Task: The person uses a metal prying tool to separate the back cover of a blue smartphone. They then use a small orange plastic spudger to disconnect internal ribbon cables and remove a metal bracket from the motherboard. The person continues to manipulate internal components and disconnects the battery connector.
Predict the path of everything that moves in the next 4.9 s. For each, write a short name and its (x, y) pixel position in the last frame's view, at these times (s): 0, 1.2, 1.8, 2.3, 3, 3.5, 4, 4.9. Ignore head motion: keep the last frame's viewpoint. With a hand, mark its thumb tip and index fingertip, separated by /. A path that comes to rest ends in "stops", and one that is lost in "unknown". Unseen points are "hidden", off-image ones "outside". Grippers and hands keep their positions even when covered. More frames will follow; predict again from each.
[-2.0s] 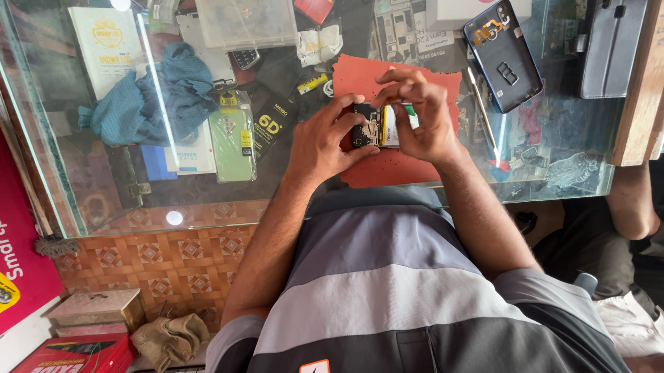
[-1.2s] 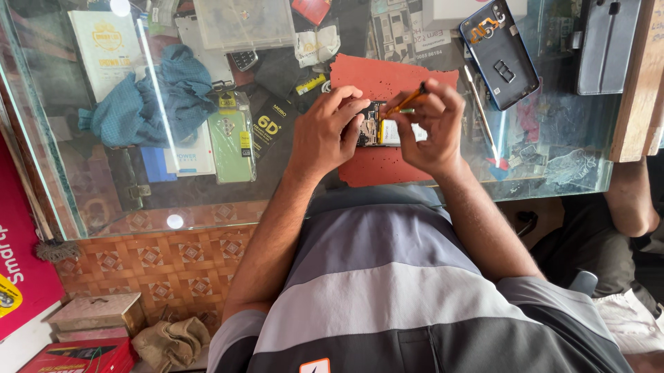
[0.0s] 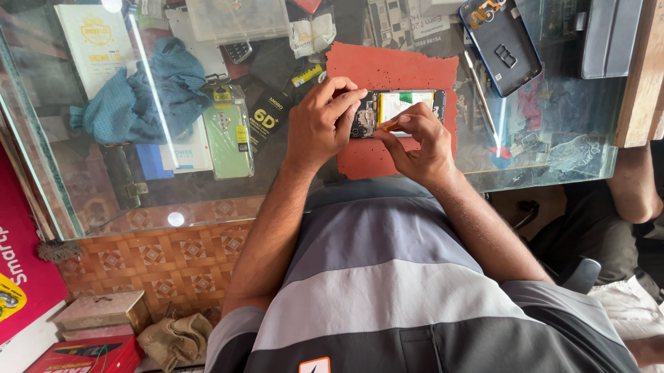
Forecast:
opened smartphone: (397, 114) (402, 111) (399, 110) (401, 109) (396, 111) (412, 120) stops
orange screwdriver: (390, 125) (390, 130) (391, 122) (336, 167) (412, 110) (420, 117) (406, 123) (386, 134)
black motherboard cover bracket: (364, 116) (373, 115) (369, 113) (367, 110) (363, 112) (379, 124) (380, 121) (377, 116)
left hand: (355, 101)/(363, 92) (362, 99)/(369, 92) (359, 103)/(364, 90) (355, 97)/(363, 89) (363, 150)/(352, 80) (380, 159)/(368, 90) (380, 155)/(369, 86) (382, 150)/(367, 82)
right hand: (378, 132)/(399, 114) (379, 142)/(388, 128) (381, 136)/(402, 110) (374, 149)/(363, 136) (398, 124)/(421, 98) (407, 127)/(442, 112) (394, 131)/(426, 123) (375, 140)/(386, 119)

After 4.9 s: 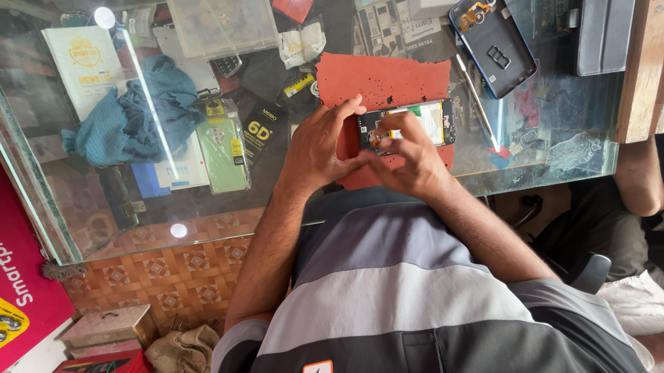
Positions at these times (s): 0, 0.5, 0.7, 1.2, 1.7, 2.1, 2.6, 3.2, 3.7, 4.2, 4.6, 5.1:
opened smartphone: (408, 126) (408, 126) (406, 128) (407, 124) (399, 120) stops
orange screwdriver: (380, 145) (353, 184) (357, 171) (342, 179) (415, 121) (386, 127) hidden hidden (373, 134) (379, 124) (398, 112) (403, 130)
black motherboard cover bracket: (369, 128) (372, 123) (371, 126) (374, 125) (367, 126) (365, 124) (362, 116) (361, 118) (362, 126) (361, 122) (360, 114) (364, 119)
left hand: (377, 161)/(358, 95) (361, 155)/(356, 97) (363, 155)/(357, 98) (335, 132)/(341, 101) (374, 153)/(358, 96) (372, 154)/(357, 96) (372, 154)/(355, 95) (369, 153)/(356, 94) (365, 153)/(354, 91) (368, 153)/(354, 92) (369, 145)/(362, 129) (364, 142)/(367, 128)
right hand: (370, 151)/(378, 131) (367, 174)/(357, 166) (360, 185)/(357, 175) (372, 177)/(356, 163) (402, 132)/(442, 107) (377, 136)/(404, 118) (368, 148)/(381, 136) (360, 138)/(365, 125) (359, 145)/(374, 121) (373, 132)/(381, 108) (392, 125)/(424, 86) (397, 140)/(425, 117)

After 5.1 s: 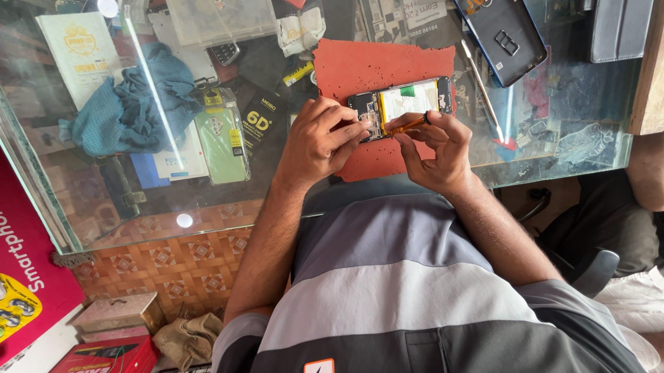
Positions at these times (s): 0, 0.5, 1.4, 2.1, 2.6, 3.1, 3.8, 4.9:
opened smartphone: (399, 110) (399, 109) (399, 108) (400, 110) (400, 110) (400, 110) (399, 110) (382, 123)
orange screwdriver: (406, 125) (403, 125) (388, 137) (401, 121) (376, 146) (377, 141) (398, 118) (371, 99)
left hand: (365, 138)/(368, 123) (367, 135)/(368, 122) (364, 135)/(371, 121) (365, 135)/(367, 122) (365, 132)/(364, 121) (360, 126)/(361, 115) (365, 136)/(370, 124) (362, 116)/(355, 114)
right hand: (400, 135)/(429, 112) (399, 135)/(426, 114) (388, 152)/(397, 140) (403, 140)/(407, 115) (381, 150)/(387, 140) (381, 142)/(391, 134) (391, 129)/(383, 129) (380, 99)/(386, 89)

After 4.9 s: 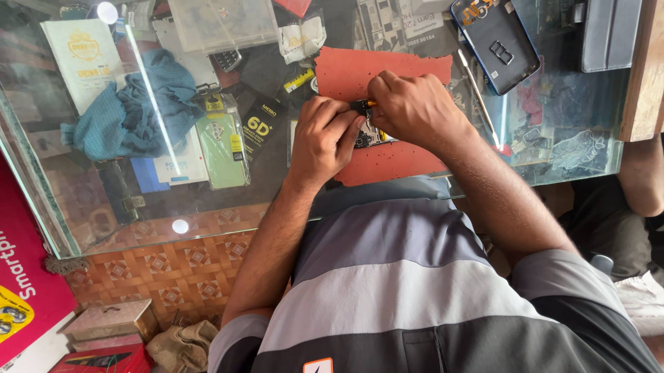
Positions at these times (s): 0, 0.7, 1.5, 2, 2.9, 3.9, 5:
opened smartphone: (382, 126) (393, 131) (393, 130) (425, 118) (414, 113) (397, 114) (401, 114)
orange screwdriver: (371, 104) hidden hidden hidden (607, 40) hidden hidden
black motherboard cover bracket: (364, 126) (369, 127) (370, 128) (373, 126) (379, 122) (356, 130) (359, 131)
left hand: (362, 119)/(356, 118) (356, 114)/(351, 116) (355, 114)/(350, 115) (436, 86)/(435, 76) (401, 109)/(389, 72) (366, 152)/(328, 93) (363, 151)/(332, 95)
right hand: (380, 104)/(386, 93) (380, 100)/(388, 91) (380, 98)/(385, 89) (511, 65)/(524, 63) (596, 48)/(597, 37) (362, 122)/(367, 118) (360, 126)/(360, 117)

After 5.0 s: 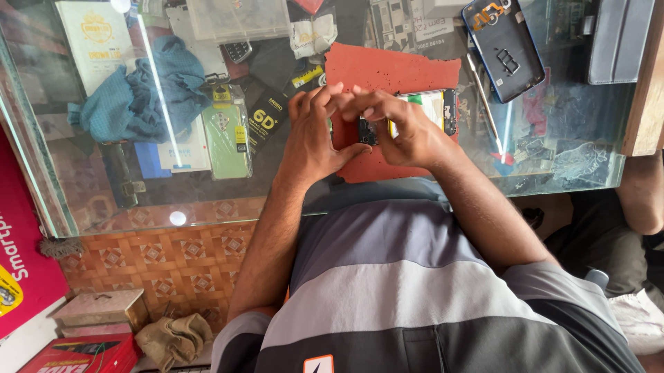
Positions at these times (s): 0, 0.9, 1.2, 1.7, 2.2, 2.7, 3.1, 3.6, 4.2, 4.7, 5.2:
orange screwdriver: hidden (366, 102) (363, 105) (369, 102) (432, 85) (395, 125) (377, 136) hidden hidden (374, 130) (460, 90)
black motherboard cover bracket: (367, 128) (368, 126) (371, 123) (368, 125) (371, 119) (371, 117) (373, 115) (374, 107) (376, 104) (371, 111) (376, 122)
left hand: (370, 148)/(343, 90) (369, 149)/(344, 90) (368, 148)/(341, 88) (370, 149)/(340, 87) (370, 150)/(357, 82) (371, 151)/(359, 92) (365, 147)/(358, 93) (363, 149)/(355, 89) (362, 143)/(355, 88) (363, 144)/(356, 87) (367, 114)/(353, 78)
right hand: (370, 123)/(372, 113) (361, 107)/(369, 91) (353, 114)/(365, 95) (370, 107)/(377, 87) (421, 93)/(467, 64) (385, 135)/(412, 117) (371, 147)/(379, 136) (362, 157)/(361, 149) (373, 151)/(373, 140) (365, 142)/(374, 128) (439, 107)/(455, 73)

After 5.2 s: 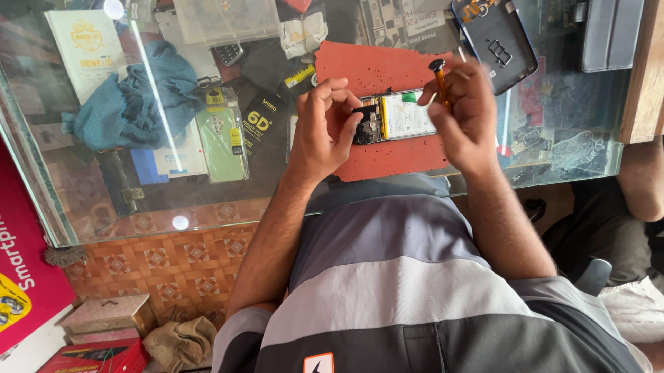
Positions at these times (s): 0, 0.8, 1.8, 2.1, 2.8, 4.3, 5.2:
opened smartphone: (400, 117) (399, 118) (402, 119) (402, 117) (378, 138) (387, 138) (395, 139)
orange screwdriver: (442, 88) (558, 32) (476, 59) (495, 71) stops
black motherboard cover bracket: (366, 122) (539, 21) (501, 38) (510, 45) stops
left hand: (358, 115)/(342, 79) (376, 162)/(347, 93) (371, 136)/(349, 95) (366, 121)/(364, 95) (365, 118)/(373, 123) (380, 132)/(388, 117) (392, 143)/(397, 119)
right hand: (429, 105)/(443, 70) (539, 40)/(546, 36) (481, 71)/(488, 54) (454, 90)/(463, 66) (415, 128)/(422, 113) (409, 127)/(416, 117) (399, 137)/(400, 126)

